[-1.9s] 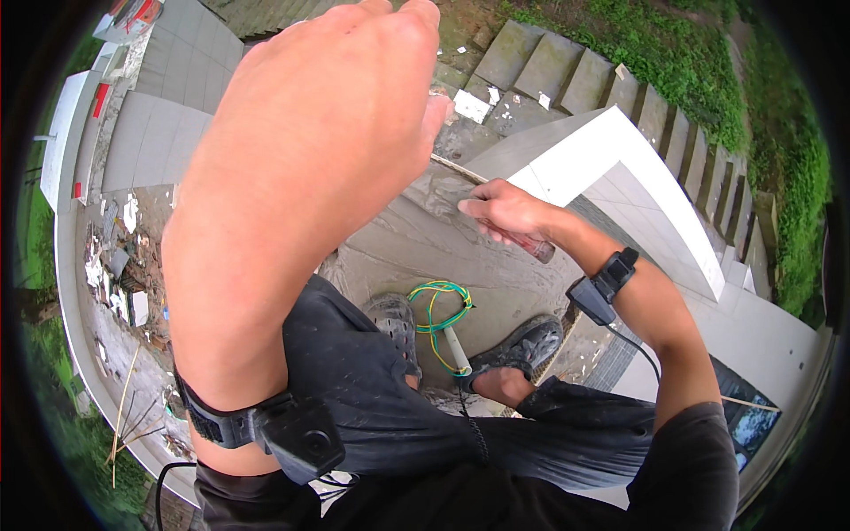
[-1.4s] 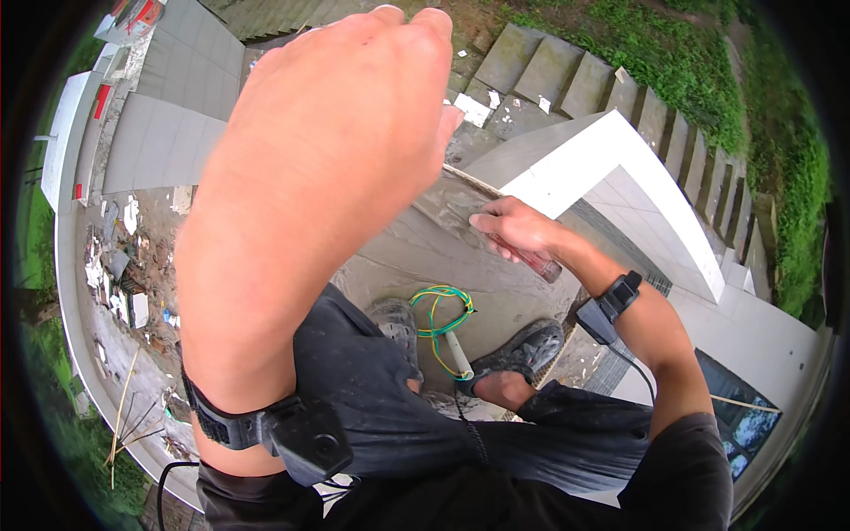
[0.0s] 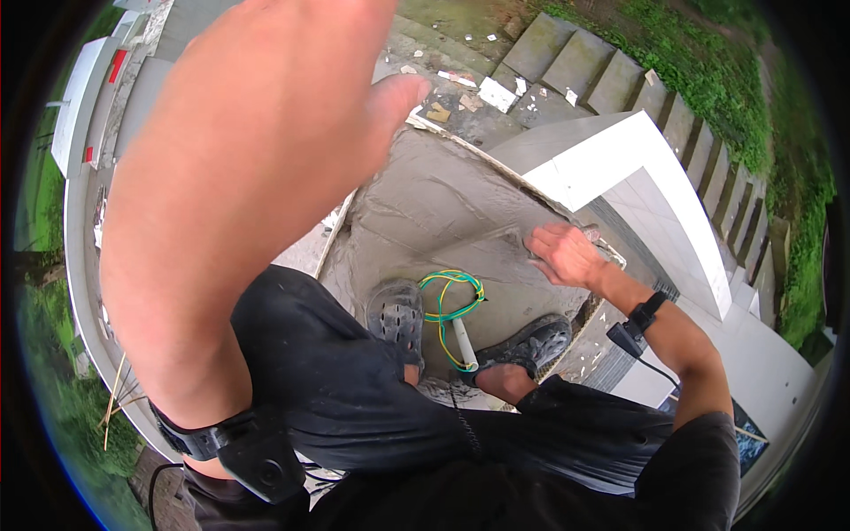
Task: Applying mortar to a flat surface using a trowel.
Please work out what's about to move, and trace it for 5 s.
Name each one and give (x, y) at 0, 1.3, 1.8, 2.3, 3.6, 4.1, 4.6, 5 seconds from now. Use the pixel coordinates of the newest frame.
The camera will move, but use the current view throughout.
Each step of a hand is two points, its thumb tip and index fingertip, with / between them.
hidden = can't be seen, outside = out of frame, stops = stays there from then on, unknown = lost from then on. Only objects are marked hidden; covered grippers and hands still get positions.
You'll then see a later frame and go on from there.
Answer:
steel mortar trowel with reddish handle: (505, 248) (488, 172) (475, 194) (441, 245) (632, 252) (615, 235) (593, 270) (608, 288)
left hand: (395, 91)/(372, 5) (402, 106)/(384, 9) (414, 91)/outside (425, 90)/outside (350, 118)/(357, 45) (254, 194)/(210, 130) (182, 275)/(150, 195) (161, 265)/(139, 189)
right hand: (532, 264)/(531, 245) (505, 206)/(503, 183) (489, 217)/(491, 194) (456, 275)/(457, 254) (645, 271)/(650, 283) (635, 247)/(644, 256) (603, 296)/(608, 278) (615, 332)/(624, 316)

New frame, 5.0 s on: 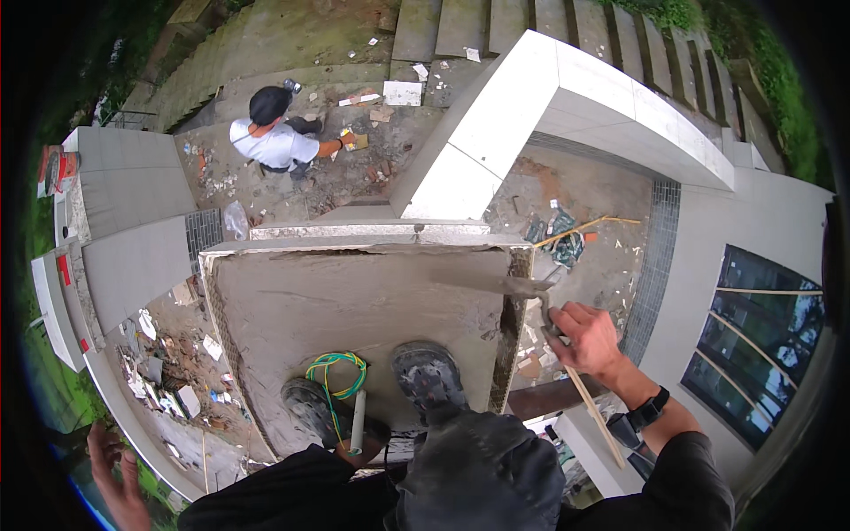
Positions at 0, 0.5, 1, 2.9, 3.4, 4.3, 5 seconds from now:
steel mortar trowel with reddish handle: (521, 288) (558, 270) (495, 264) (445, 267) (328, 277) (273, 322) (247, 334)
left hand: (123, 452)/(99, 419) (126, 457)/(102, 424) (130, 469)/(103, 436) (158, 507)/(123, 484) (178, 529)/(144, 513) outside/(164, 525) outside/(163, 529)
right hand: (553, 337)/(555, 315) (582, 319)/(587, 303) (524, 314)/(530, 298) (487, 293)/(488, 272) (381, 298)/(372, 273) (301, 313)/(283, 316) (274, 325)/(261, 325)

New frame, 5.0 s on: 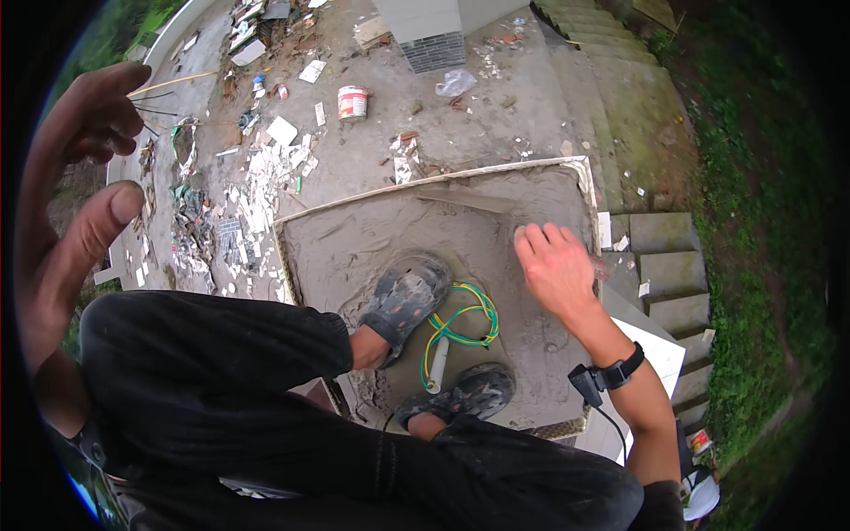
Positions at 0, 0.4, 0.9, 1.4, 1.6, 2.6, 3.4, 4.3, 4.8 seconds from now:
steel mortar trowel with reddish handle: (505, 215) (492, 213) (523, 165) (548, 239) (552, 243) (375, 348) (383, 399) (378, 369) (370, 357)
left hand: (148, 205)/(155, 80) (135, 199)/(144, 83) (79, 177)/(89, 98) unknown
right hand: (530, 258)/(525, 240) (523, 265)/(521, 243) (581, 232)/(577, 199) (582, 282)/(580, 270) (592, 285)/(588, 270) (390, 326)/(394, 309) (385, 393)/(391, 377) (380, 354)/(383, 338) (379, 345)/(385, 329)

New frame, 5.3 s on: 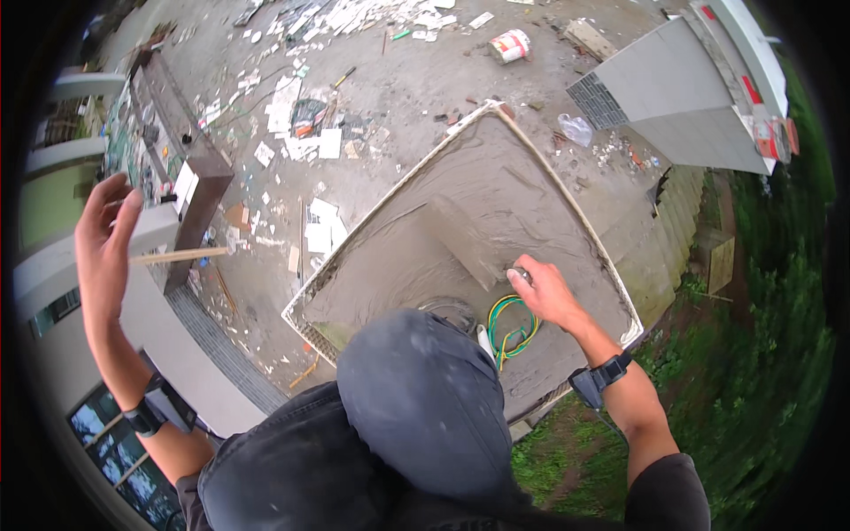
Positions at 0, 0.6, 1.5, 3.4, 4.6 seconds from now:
steel mortar trowel with reddish handle: (486, 259) (472, 238) (492, 200) (550, 316) (566, 316)
right hand: (511, 274)/(519, 275) (493, 249)/(501, 248) (513, 217)/(520, 219) (557, 338)/(558, 338) (571, 336)/(568, 340)

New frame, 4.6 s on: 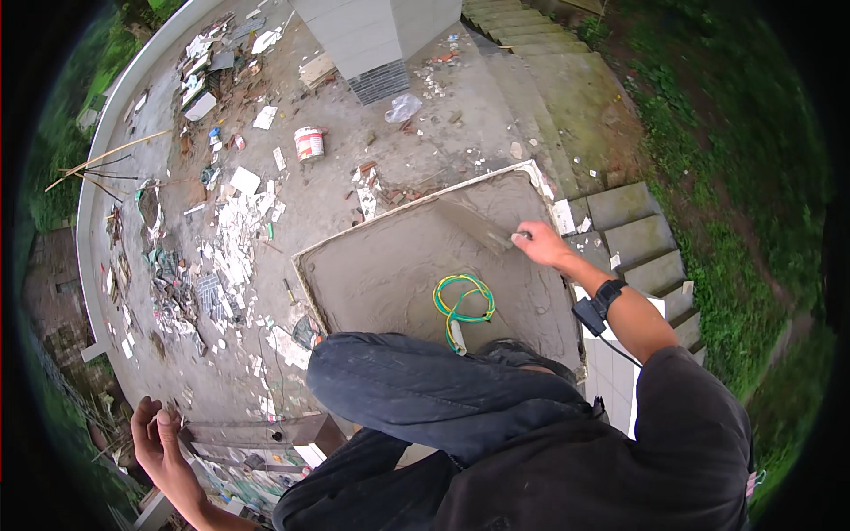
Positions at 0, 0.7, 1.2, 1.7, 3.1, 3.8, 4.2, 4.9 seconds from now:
steel mortar trowel with reddish handle: (493, 235) (531, 218) (542, 213) (549, 209) (442, 266) (361, 286) (355, 282) (412, 259)
right hand: (512, 238)/(520, 238) (551, 226)/(554, 221) (564, 222)/(566, 214) (573, 218)/(577, 212) (467, 269)/(475, 266) (376, 279)/(384, 286) (368, 275)/(377, 283) (430, 256)/(435, 265)

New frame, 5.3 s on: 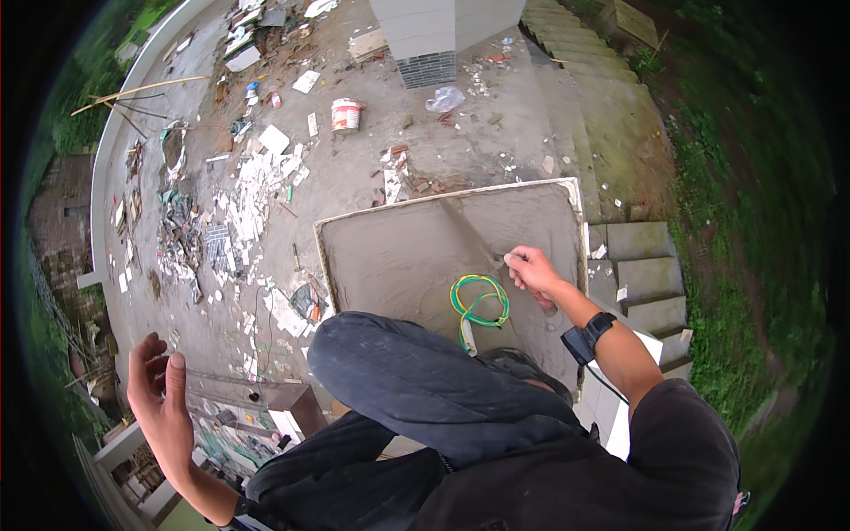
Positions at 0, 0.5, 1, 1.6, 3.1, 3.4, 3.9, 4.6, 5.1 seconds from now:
steel mortar trowel with reddish handle: (486, 252) (530, 249) (562, 250) (560, 286) (566, 258) (548, 258) (561, 253) (560, 256) (489, 259)
left hand: (172, 353)/(158, 338) (168, 341)/(155, 323) (169, 328)/(157, 311) (171, 324)/(160, 307) (173, 326)/(159, 307) (172, 326)/(159, 308) (173, 327)/(161, 310) (174, 327)/(162, 309) (166, 327)/(156, 306)
right hand: (504, 256)/(506, 266) (545, 261)/(542, 270) (571, 262)/(567, 271) (574, 302)/(575, 304) (578, 268)/(574, 277) (563, 274)/(567, 278) (571, 266)/(573, 270) (571, 273)/(571, 276) (506, 281)/(512, 279)

